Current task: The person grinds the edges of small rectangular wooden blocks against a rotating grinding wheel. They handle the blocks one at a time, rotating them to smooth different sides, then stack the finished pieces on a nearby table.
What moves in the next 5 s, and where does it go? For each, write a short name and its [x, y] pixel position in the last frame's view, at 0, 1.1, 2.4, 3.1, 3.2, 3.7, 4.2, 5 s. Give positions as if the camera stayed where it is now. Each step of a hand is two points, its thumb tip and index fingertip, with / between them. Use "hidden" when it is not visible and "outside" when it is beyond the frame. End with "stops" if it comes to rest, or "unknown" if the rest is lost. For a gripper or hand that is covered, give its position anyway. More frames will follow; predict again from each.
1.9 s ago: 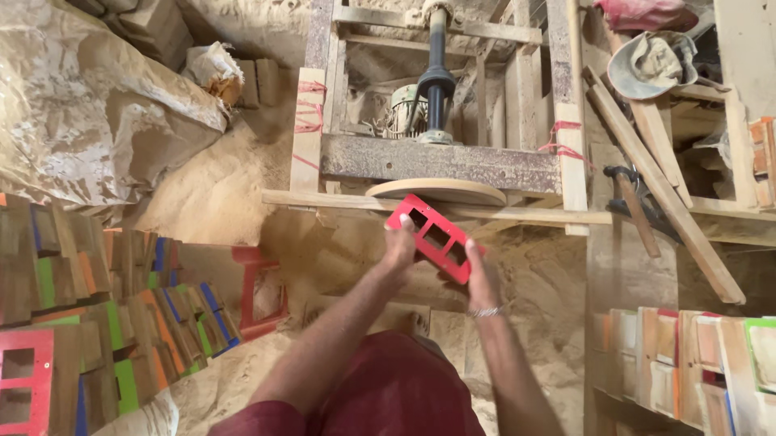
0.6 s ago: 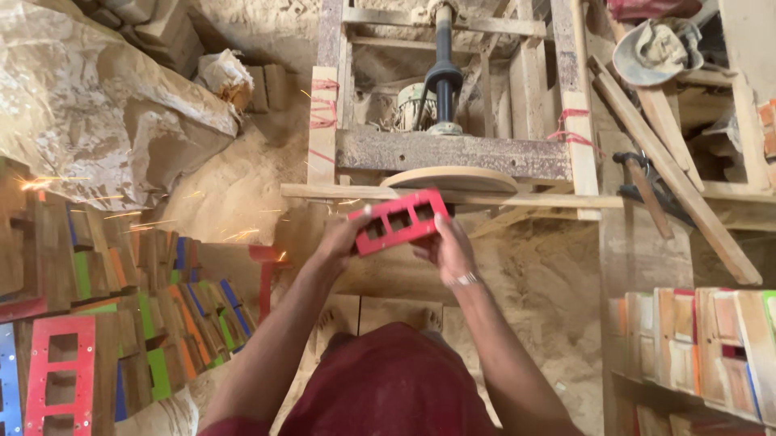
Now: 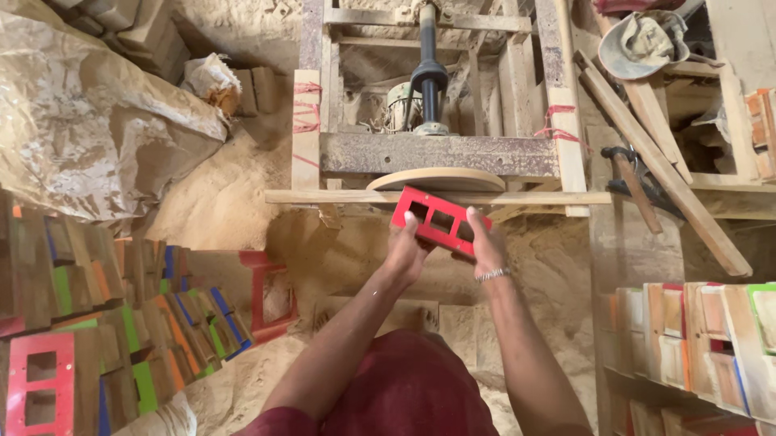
red-faced wooden block with three square holes: [440, 223] [411, 238] outside outside outside outside outside hidden
left hand: [409, 214]/[421, 208] [381, 248]/[402, 252] outside outside outside [507, 302]/[491, 299] [477, 298]/[463, 299] outside
right hand: [472, 209]/[466, 214] [434, 200]/[432, 221] outside outside outside outside outside [481, 377]/[474, 341]

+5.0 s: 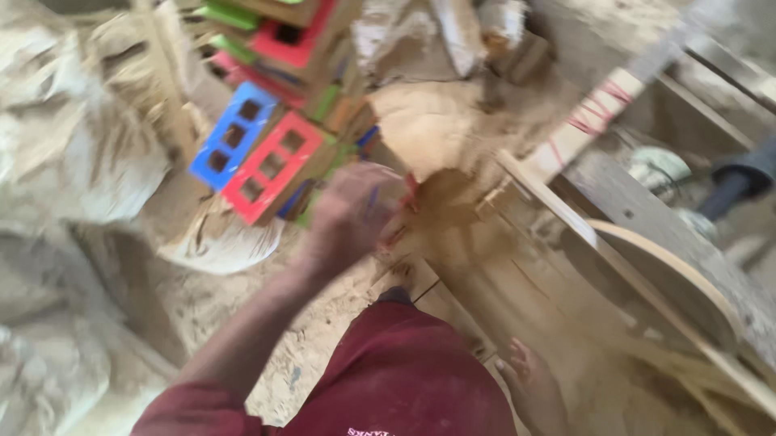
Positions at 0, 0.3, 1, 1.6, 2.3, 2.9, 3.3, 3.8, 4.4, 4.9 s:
red-faced wooden block with three square holes: [272, 166] [240, 164] [477, 298] [516, 252] [594, 338] [516, 338] [524, 296] [580, 362] [528, 262] [569, 318]
left hand: [394, 203]/[394, 184] [268, 196]/[239, 182] [457, 300]/[461, 318] [498, 246]/[497, 250] [579, 333]/[565, 331] [516, 321]/[513, 321] [521, 275]/[515, 288] [576, 350]/[568, 349] [500, 254]/[505, 243] [545, 311]/[539, 298]
right hand: [500, 362]/[516, 340] [486, 334]/[501, 311] [493, 334]/[501, 321] [545, 287]/[520, 283] [640, 377]/[601, 374] [550, 338]/[541, 336] [544, 294]/[519, 292] [596, 364]/[571, 355] [560, 297]/[528, 293] [610, 354]/[574, 354]

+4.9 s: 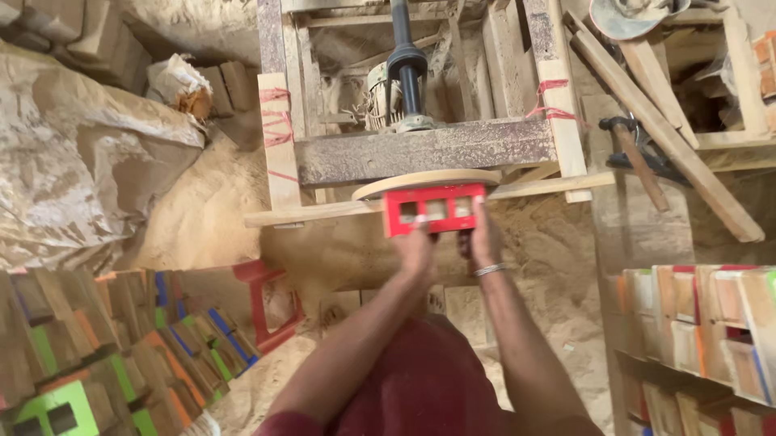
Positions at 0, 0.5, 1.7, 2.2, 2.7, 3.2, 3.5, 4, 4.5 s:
red-faced wooden block with three square holes: [435, 210] [465, 265] [476, 254] [430, 218] [414, 236] [396, 247] [393, 233] [385, 248] [440, 215]
left hand: [423, 216]/[412, 210] [445, 279]/[424, 254] [461, 233]/[459, 223] [396, 210]/[412, 206] [396, 208]/[408, 217] [380, 262]/[389, 267] [371, 254]/[389, 255] [349, 254]/[345, 244] [404, 210]/[422, 205]
right hand: [480, 198]/[466, 223] [486, 250]/[490, 252] [478, 231]/[469, 238] [469, 208]/[454, 212] [456, 257]/[428, 260] [428, 216]/[415, 214] [411, 193]/[410, 199] [427, 247]/[418, 246] [468, 196]/[461, 207]

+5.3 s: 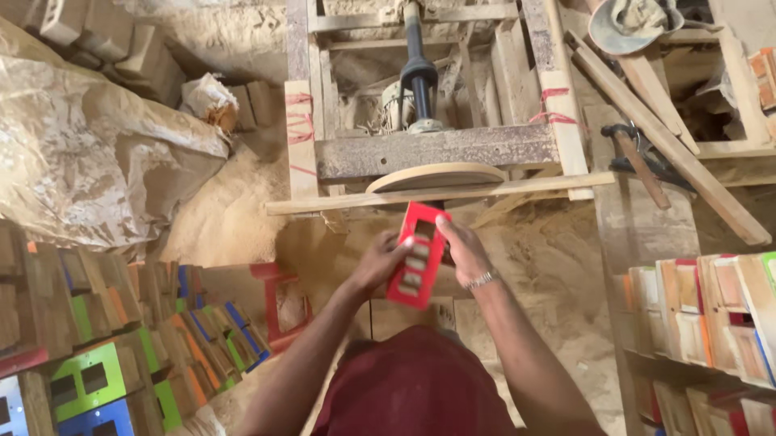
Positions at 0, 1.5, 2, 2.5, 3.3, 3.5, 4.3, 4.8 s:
red-faced wooden block with three square holes: [418, 254] outside outside outside hidden hidden hidden hidden
blue-faced wooden block with three square holes: [11, 409] [11, 409] [11, 409] [11, 409] [11, 409] [11, 409] outside [472, 346]
left hand: [410, 240]/[411, 238] [605, 421]/outside outside [581, 374]/[579, 357] [283, 359]/[268, 349] outside outside [433, 370]/[439, 368]
right hand: [442, 217]/[431, 220] outside outside outside [458, 332]/[454, 298] [433, 335]/[426, 302] [442, 368]/[428, 337] [504, 368]/[492, 346]

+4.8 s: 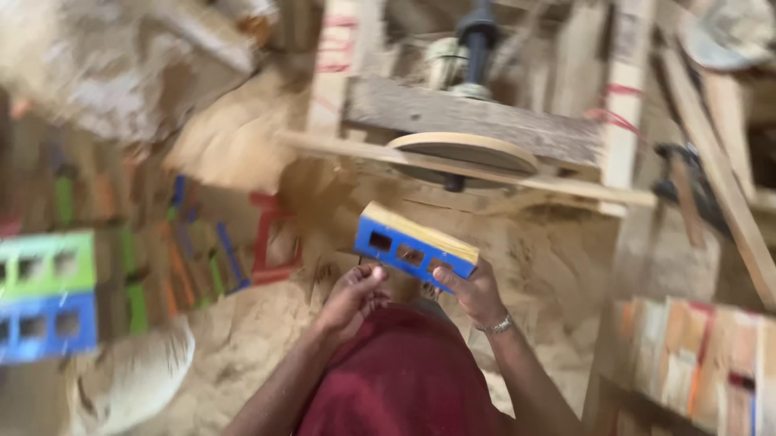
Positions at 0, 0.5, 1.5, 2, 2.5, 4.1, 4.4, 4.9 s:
blue-faced wooden block with three square holes: [415, 249] [434, 170] [525, 200] [527, 226] hidden [586, 255] [533, 270] [474, 195]
left hand: [375, 263]/[381, 265] [407, 177]/[410, 179] [486, 212]/[487, 199] [567, 251]/[561, 201] [548, 251]/[538, 246] [528, 250]/[527, 245] [488, 251]/[491, 238] [449, 203]/[444, 189]
right hand: [437, 270]/[433, 254] [480, 178]/[455, 193] [570, 205]/[553, 199] [506, 234]/[524, 208] [535, 274]/[529, 264] [580, 268]/[562, 266] [573, 272]/[572, 260] [519, 199]/[498, 222]

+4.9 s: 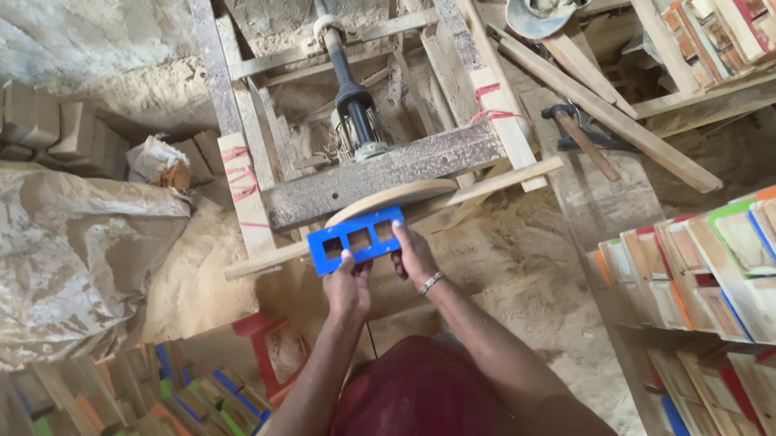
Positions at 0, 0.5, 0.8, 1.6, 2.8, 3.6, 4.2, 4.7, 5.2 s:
blue-faced wooden block with three square holes: [356, 240] [405, 223] [426, 226] [390, 260] [404, 235] [394, 263] [371, 262] [408, 267] [413, 247]
left hand: [347, 253]/[340, 242] [408, 227]/[396, 208] [410, 255]/[410, 252] [373, 245]/[385, 253] [376, 238]/[384, 230] [384, 274]/[392, 280] [341, 268]/[355, 273] [370, 271]/[365, 260] [379, 239]/[393, 232]
right hand: [399, 224]/[395, 250] [449, 206]/[443, 229] [454, 212]/[455, 217] [395, 235]/[390, 249] [436, 226]/[426, 239] [413, 231]/[404, 236] [392, 231]/[396, 233] [434, 249]/[428, 250] [438, 234]/[432, 242]

